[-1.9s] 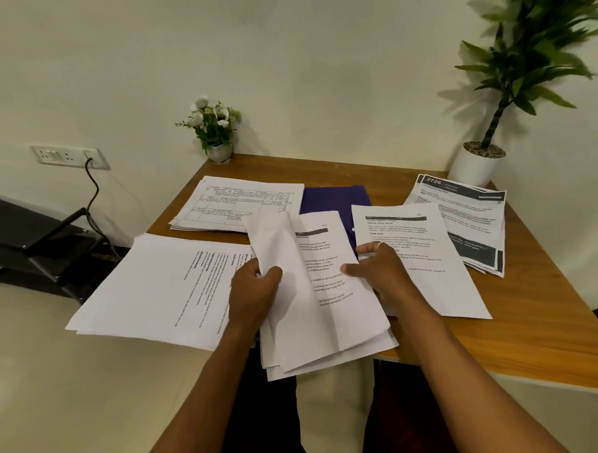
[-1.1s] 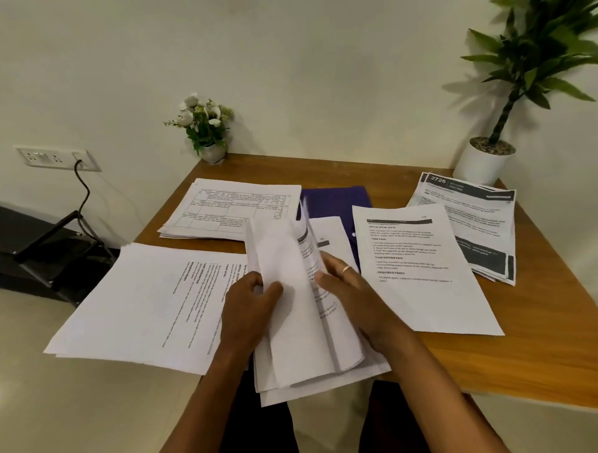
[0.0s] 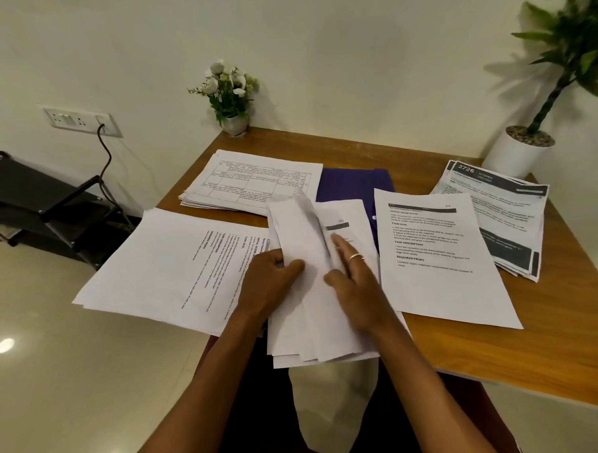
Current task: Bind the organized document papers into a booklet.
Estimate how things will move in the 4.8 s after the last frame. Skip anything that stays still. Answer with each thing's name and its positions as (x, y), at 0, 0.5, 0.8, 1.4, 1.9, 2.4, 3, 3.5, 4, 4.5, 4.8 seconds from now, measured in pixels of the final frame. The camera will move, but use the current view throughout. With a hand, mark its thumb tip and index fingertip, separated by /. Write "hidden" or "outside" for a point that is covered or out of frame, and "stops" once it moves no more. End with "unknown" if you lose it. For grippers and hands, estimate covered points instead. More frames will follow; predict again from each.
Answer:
stack of white text pages with thin header bars: (322, 280) (333, 283) (333, 284) (331, 284) (328, 286) (331, 283) (348, 236) (364, 193) (387, 217) (494, 311) (496, 326)
single white text page with thin header bar: (439, 254) (442, 252) (439, 254) (469, 181) (382, 243) hidden hidden hidden hidden hidden hidden
left hand: (300, 259)/(295, 274) (295, 260)/(285, 275) (299, 259)/(286, 274) (294, 260)/(289, 273) (290, 260)/(282, 273) (301, 250)/(298, 243) (308, 213)/(316, 203) (342, 216)/(336, 202) (357, 208)/(352, 193) (441, 276)/(434, 280) (441, 294)/(423, 298)
right hand: (324, 267)/(331, 232) (424, 254)/(457, 240) (432, 247)/(477, 238) (513, 180)/(514, 180) (404, 233)/(409, 233) (368, 229)/(379, 221) (385, 213)/(397, 202) (395, 221)/(403, 216) (450, 237)/(447, 230) (543, 300)/(539, 276) (531, 295)/(525, 276)

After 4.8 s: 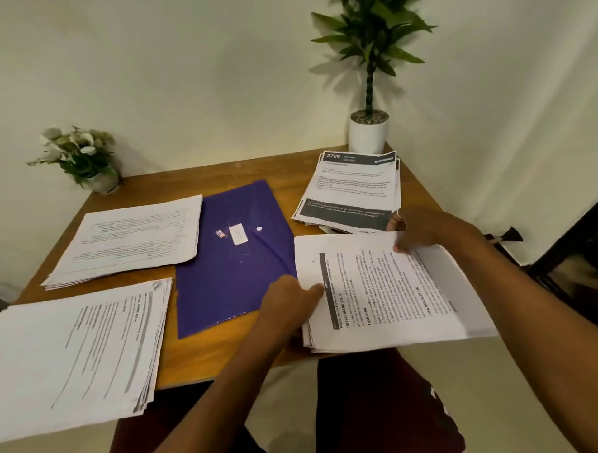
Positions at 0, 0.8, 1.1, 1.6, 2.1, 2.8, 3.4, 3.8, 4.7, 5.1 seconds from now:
stack of white text pages with thin header bars: (383, 290) (369, 294) (369, 294) (369, 294) (373, 289) (387, 260) stops
stack of pages with wide dark bands: (350, 190) (351, 188) (350, 190) (353, 175) (328, 176) (274, 214) (247, 269) (243, 266) (243, 271) (242, 272)
left hand: (322, 282)/(310, 292) (319, 216)/(311, 210) (317, 216)/(309, 207) (292, 175)/(298, 194) (323, 254)/(310, 257) (211, 227)/(239, 234) (209, 271)/(210, 261) (199, 268)/(203, 263) (196, 266)/(167, 245) (191, 266)/(195, 266)
right hand: (398, 253)/(391, 238) (362, 192)/(379, 185) (368, 190)/(368, 181) (374, 192)/(369, 183) (353, 194)/(348, 182) (308, 228)/(302, 213) (278, 258)/(275, 244) (277, 258)/(275, 239) (280, 248)/(276, 234) (277, 255)/(284, 234)

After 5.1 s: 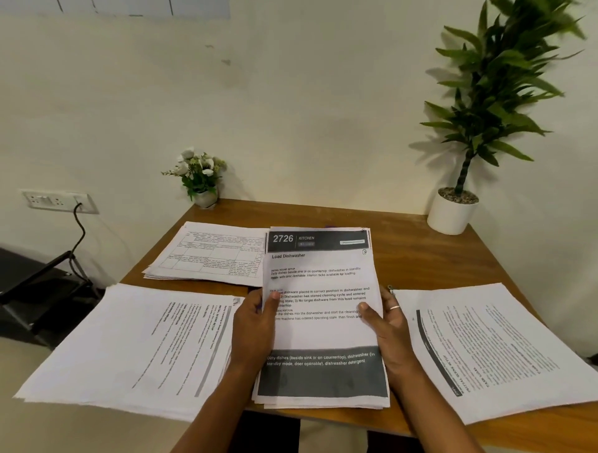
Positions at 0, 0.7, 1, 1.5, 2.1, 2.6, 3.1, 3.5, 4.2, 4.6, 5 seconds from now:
stack of pages with wide dark bands: (320, 313) (325, 313) (334, 312) (347, 307) (289, 336) (289, 337) (292, 335) (283, 327) (286, 341) (288, 346) (289, 329)
dark-banded page numbered 3644: hidden (260, 276) (276, 308) (292, 332) hidden hidden hidden hidden hidden (316, 278) (349, 290)
left hand: (277, 294)/(277, 295) (276, 292)/(274, 292) (273, 290)/(272, 291) (289, 297)/(268, 272) (258, 302)/(260, 303) (258, 302)/(260, 299) (258, 302)/(259, 301) (244, 297)/(243, 289) (249, 314)/(246, 304) (247, 315)/(245, 304) (249, 312)/(248, 297)
right hand: (359, 307)/(366, 287) (359, 278)/(372, 288) (381, 271)/(384, 271) (401, 264)/(397, 266) (371, 288)/(374, 281) (368, 280)/(377, 269) (369, 271)/(364, 270) (321, 289)/(314, 285) (323, 287)/(306, 302) (341, 312)/(351, 284) (341, 286)/(351, 270)

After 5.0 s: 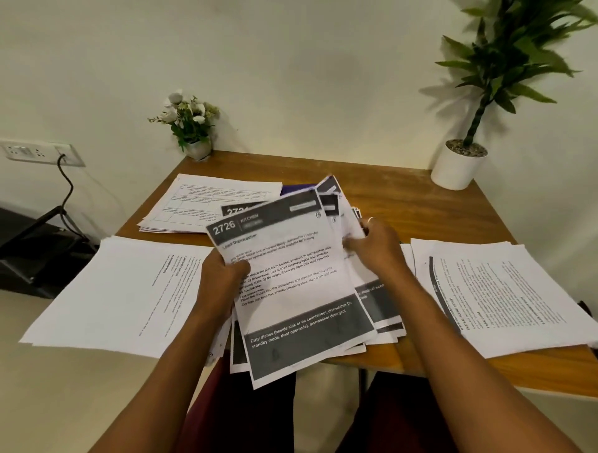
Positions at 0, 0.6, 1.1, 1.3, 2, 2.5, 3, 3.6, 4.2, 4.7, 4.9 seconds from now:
stack of pages with wide dark bands: (290, 280) (289, 281) (288, 299) (288, 301) (295, 285) (296, 286) (296, 286) (298, 284) (293, 297) (290, 280) (291, 281)
dark-banded page numbered 3644: (350, 243) (381, 179) (304, 243) (281, 277) (295, 282) (297, 286) (297, 286) (300, 294) (293, 297) (290, 277) (291, 278)
dark-banded page numbered 3087: hidden hidden hidden (371, 244) (363, 263) (362, 263) (361, 243) (391, 119) (310, 210) hidden hidden
left hand: (250, 264)/(248, 249) (246, 257)/(249, 238) (256, 256)/(261, 248) (254, 270)/(239, 287) (245, 254)/(248, 243) (245, 253)/(249, 243) (245, 252)/(250, 244) (254, 271)/(256, 254) (251, 266)/(256, 251) (241, 249)/(233, 237) (246, 251)/(211, 229)
right hand: (343, 239)/(353, 224) (439, 141)/(436, 136) (343, 210)/(339, 206) (318, 233)/(318, 224) (372, 230)/(380, 221) (374, 229)/(388, 216) (382, 201)/(380, 201) (466, 109)/(479, 97) (357, 180)/(352, 178) (337, 207)/(308, 215) (319, 251)/(318, 233)

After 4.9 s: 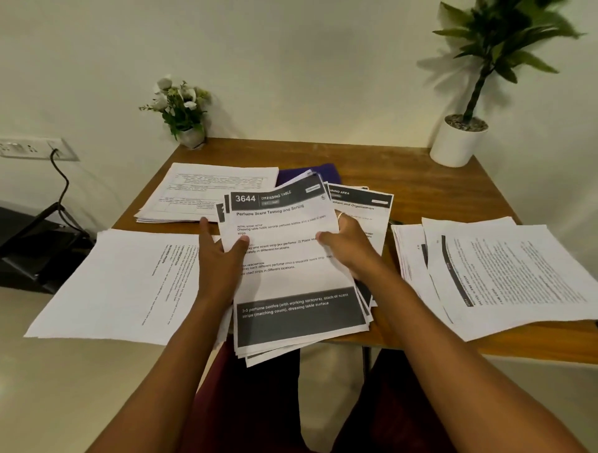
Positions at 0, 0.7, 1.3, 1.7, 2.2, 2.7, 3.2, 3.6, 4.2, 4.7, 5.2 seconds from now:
stack of pages with wide dark bands: (292, 264) (294, 270) (293, 268) (292, 267) (292, 266) (295, 277) (297, 275) (297, 272) (297, 271) (301, 273) (302, 275)
dark-banded page numbered 2939 with torn corner: (364, 219) (353, 231) (349, 205) (385, 149) (401, 141) (295, 270) (297, 275) (296, 273) (298, 274) (302, 278) (303, 275)
dark-banded page numbered 3667: hidden hidden hidden hidden hidden (344, 201) (344, 201) (347, 231) (344, 224) (385, 103) (308, 166)
left hand: (245, 236)/(208, 216) (249, 238)/(236, 222) (250, 239)/(234, 219) (247, 240)/(242, 216) (246, 241)/(246, 223) (236, 224)/(252, 231) (248, 239)/(251, 236) (247, 239)/(250, 234) (247, 237)/(254, 235) (246, 257)/(259, 242) (248, 250)/(255, 239)
right hand: (318, 233)/(317, 216) (367, 216)/(378, 203) (380, 177)/(381, 184) (432, 104)/(431, 105) (458, 103)/(451, 101) (321, 214)/(323, 211) (327, 220)/(330, 218) (355, 215)/(363, 204) (344, 210)/(351, 211) (432, 128)/(437, 126) (355, 159)/(355, 157)

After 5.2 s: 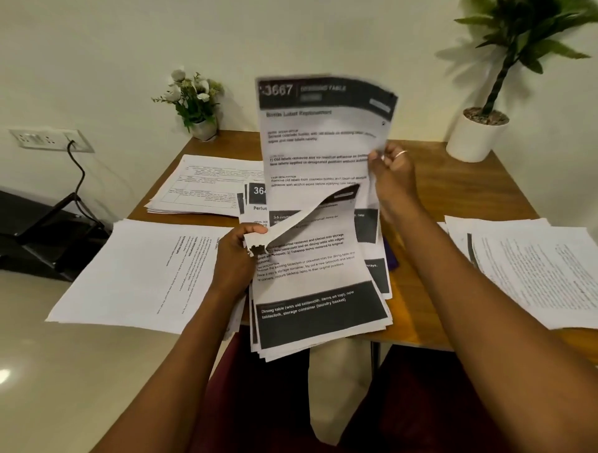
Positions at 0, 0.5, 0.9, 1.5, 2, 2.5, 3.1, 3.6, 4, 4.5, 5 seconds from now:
stack of pages with wide dark bands: (313, 269) (308, 264) (304, 266) (306, 262) (308, 273) (299, 286) (295, 285) (300, 283) (298, 282) (310, 280) (312, 278)
dark-banded page numbered 2939 with torn corner: (316, 269) (308, 261) (304, 264) (306, 259) (308, 270) (292, 288) (280, 292) (270, 301) (268, 302) (267, 303) (312, 275)
dark-banded page numbered 3667: (322, 159) (305, 176) hidden hidden hidden hidden hidden hidden hidden hidden hidden
dark-banded page numbered 2886: hidden hidden (339, 217) (339, 217) (339, 217) (339, 217) (339, 217) (339, 217) (339, 217) (364, 210) (344, 187)
left hand: (260, 243)/(267, 232) (253, 228)/(258, 225) (251, 227)/(257, 226) (254, 229)/(249, 219) (262, 232)/(239, 197) (271, 226)/(274, 248) (281, 227)/(283, 231) (277, 239)/(280, 236) (275, 240)/(279, 236) (274, 239)/(281, 239) (275, 234)/(274, 220)
right hand: (370, 153)/(370, 151) (345, 194)/(341, 189) (336, 233)/(323, 225) (327, 230)/(332, 215) (333, 224)/(334, 213) (283, 246)/(294, 218) (297, 225)/(302, 245) (320, 231)/(317, 238) (333, 225)/(327, 222) (361, 217)/(377, 197) (339, 217)/(342, 221)

